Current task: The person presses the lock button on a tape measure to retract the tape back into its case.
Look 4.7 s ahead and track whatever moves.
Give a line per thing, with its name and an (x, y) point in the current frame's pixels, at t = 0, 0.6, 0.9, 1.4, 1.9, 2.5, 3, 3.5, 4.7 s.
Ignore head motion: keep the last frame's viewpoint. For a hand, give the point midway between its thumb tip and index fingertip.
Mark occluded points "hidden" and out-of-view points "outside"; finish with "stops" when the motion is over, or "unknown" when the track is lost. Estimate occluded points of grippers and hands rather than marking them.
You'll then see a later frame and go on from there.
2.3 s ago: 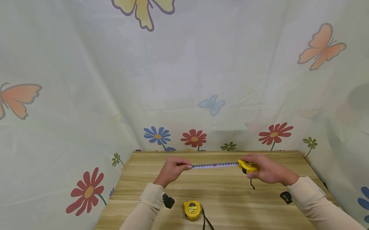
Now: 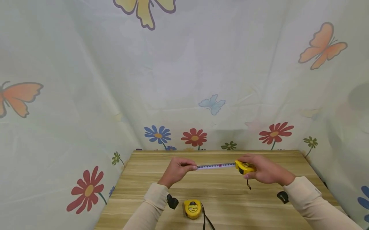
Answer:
yellow tape measure: (244, 167) (243, 167) (242, 167) (241, 168) (240, 168) (239, 169) (239, 170) (238, 170) (234, 172)
left hand: (194, 166) (195, 166) (196, 166) (196, 166) (197, 166) (199, 167) (200, 167) (201, 168) (203, 170)
right hand: (233, 167) (233, 167) (232, 167) (231, 167) (230, 167) (229, 168) (229, 168) (228, 169) (224, 171)

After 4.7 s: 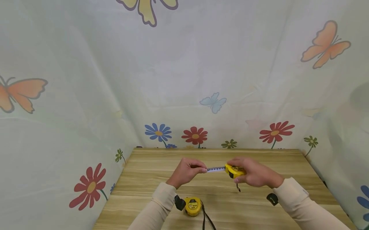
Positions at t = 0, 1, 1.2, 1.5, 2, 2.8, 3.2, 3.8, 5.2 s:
yellow tape measure: (235, 171) (234, 172) (232, 172) (232, 173) (231, 174) (230, 176) (230, 177) (230, 182) (231, 210)
left hand: (203, 168) (206, 169) (206, 169) (207, 169) (208, 170) (211, 171) (213, 172) (217, 175) (225, 205)
right hand: (225, 170) (223, 171) (222, 171) (222, 171) (221, 173) (220, 175) (219, 176) (219, 183) (221, 207)

